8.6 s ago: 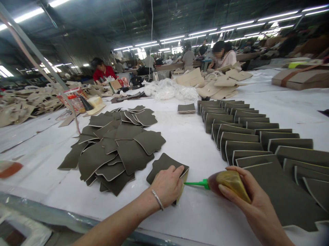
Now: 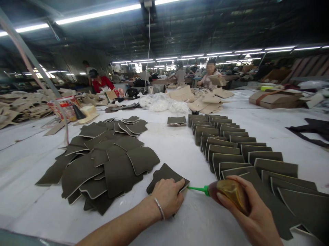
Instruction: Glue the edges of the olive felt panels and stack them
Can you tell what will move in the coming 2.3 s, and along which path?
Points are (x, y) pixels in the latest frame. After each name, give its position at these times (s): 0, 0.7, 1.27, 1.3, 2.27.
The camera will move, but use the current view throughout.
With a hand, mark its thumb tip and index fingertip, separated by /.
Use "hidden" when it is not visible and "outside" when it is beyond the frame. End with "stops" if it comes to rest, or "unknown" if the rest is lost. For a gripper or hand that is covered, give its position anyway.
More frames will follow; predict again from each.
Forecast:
amber glue bottle with green nozzle: (228, 195) (224, 205) (222, 215) (221, 216) (224, 211)
right hand: (222, 191)/(228, 179) (222, 199)/(225, 186) (219, 209)/(222, 193) (220, 209)/(223, 193) (221, 205)/(225, 194)

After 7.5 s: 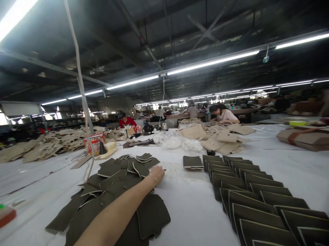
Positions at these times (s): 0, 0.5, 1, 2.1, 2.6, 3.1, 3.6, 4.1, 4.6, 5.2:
olive felt panel: (154, 171) (163, 203) outside outside outside outside outside outside outside outside

